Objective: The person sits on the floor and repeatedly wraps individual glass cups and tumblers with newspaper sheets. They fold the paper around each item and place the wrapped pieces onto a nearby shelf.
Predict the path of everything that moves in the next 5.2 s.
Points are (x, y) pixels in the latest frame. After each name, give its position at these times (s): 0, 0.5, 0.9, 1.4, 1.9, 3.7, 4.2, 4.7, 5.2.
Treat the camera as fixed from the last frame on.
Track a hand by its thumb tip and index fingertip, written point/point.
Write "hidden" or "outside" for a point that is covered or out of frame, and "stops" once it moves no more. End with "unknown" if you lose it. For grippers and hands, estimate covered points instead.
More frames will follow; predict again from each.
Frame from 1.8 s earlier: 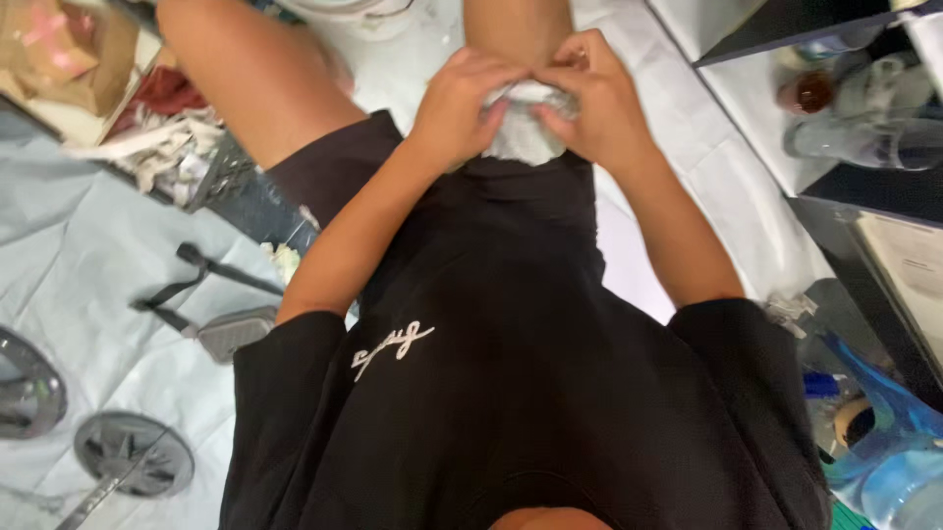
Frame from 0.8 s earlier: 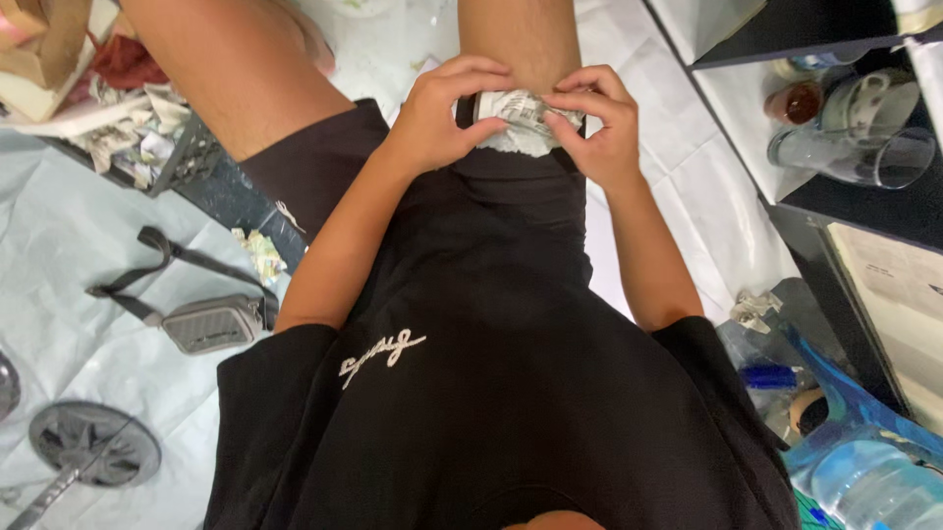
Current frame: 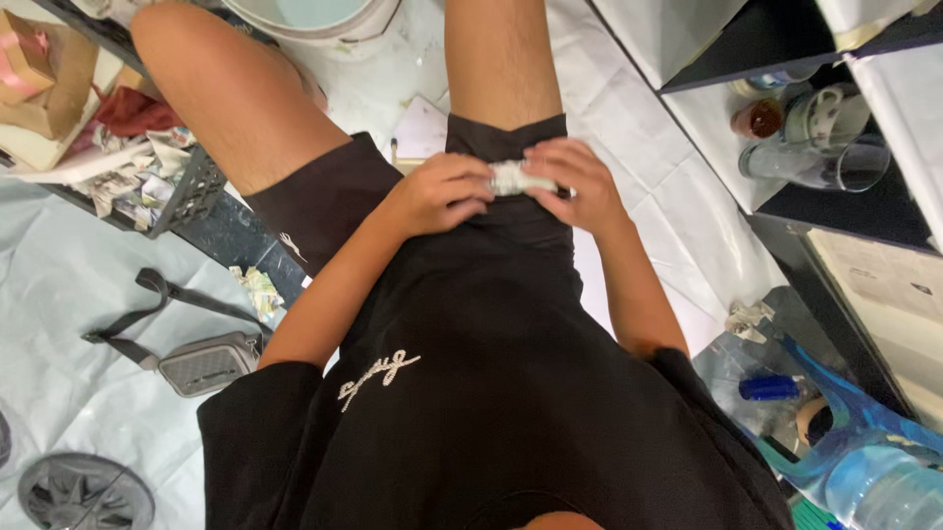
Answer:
small newspaper-wrapped bundle: (519, 178) (533, 142) outside outside hidden hidden hidden hidden hidden
newspaper sheet with blue headline: hidden hidden hidden hidden hidden (205, 67) (212, 75) (209, 71) (79, 30)
left hand: (487, 207)/(493, 189) (502, 151)/(503, 108) outside (475, 68)/(475, 17) (356, 64)/(350, 34) (176, 68)/(169, 67) (224, 110)/(187, 91) (221, 90)/(201, 96) (54, 54)/(83, 76)
right hand: (537, 187)/(533, 168) (555, 156)/(565, 136) outside outside (321, 32)/(280, 19) (234, 63)/(202, 19) (228, 61)/(202, 21) (228, 70)/(207, 35) (260, 73)/(232, 45)

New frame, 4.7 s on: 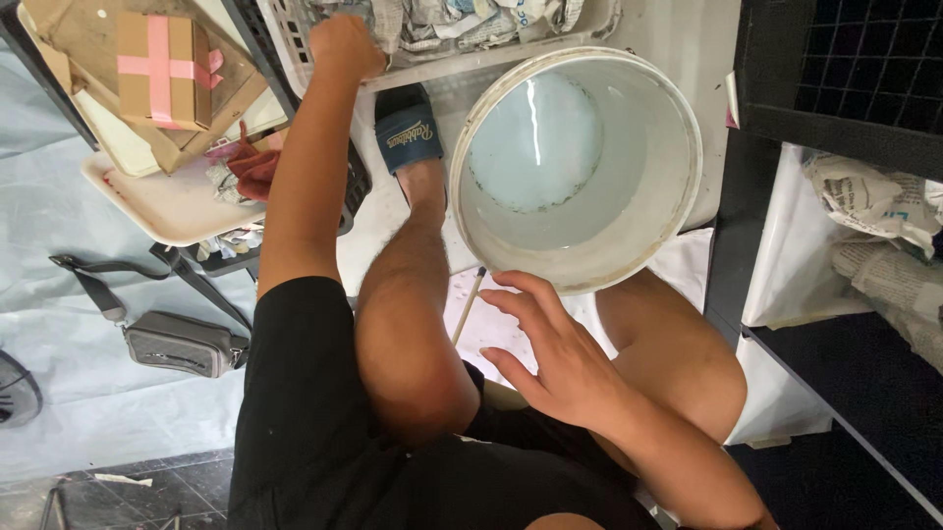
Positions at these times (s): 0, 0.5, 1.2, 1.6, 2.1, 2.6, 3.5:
newspaper sheet with blue headline: (380, 26) (310, 18) (631, 459) (617, 506) outside (663, 482) (656, 485)
left hand: (378, 54)/(351, 36) (259, 16)/(270, 43) (605, 462)/(597, 445) outside outside (651, 460)/(652, 436) (650, 496)/(709, 501)
right hand: (488, 354)/(489, 294) (507, 351)/(503, 315) (612, 494)/(668, 463) (602, 478)/(618, 445) outside/(697, 527) (701, 519)/(712, 497) (706, 512)/(713, 518)

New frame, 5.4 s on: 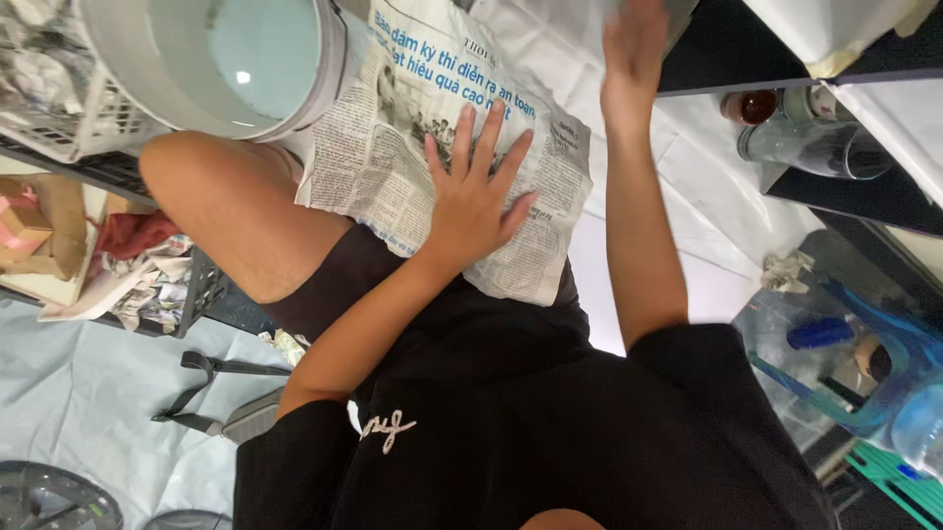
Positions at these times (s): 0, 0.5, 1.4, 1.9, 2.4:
newspaper sheet with blue headline: (449, 155) (441, 130) (437, 157) (443, 149) (456, 204)
tall clear glass: hidden hidden (657, 51) (648, 98) (471, 56)
left hand: (532, 193)/(526, 133) (520, 187)/(522, 139) (565, 279)/(561, 218) (540, 288)/(533, 282) (412, 228)/(414, 214)

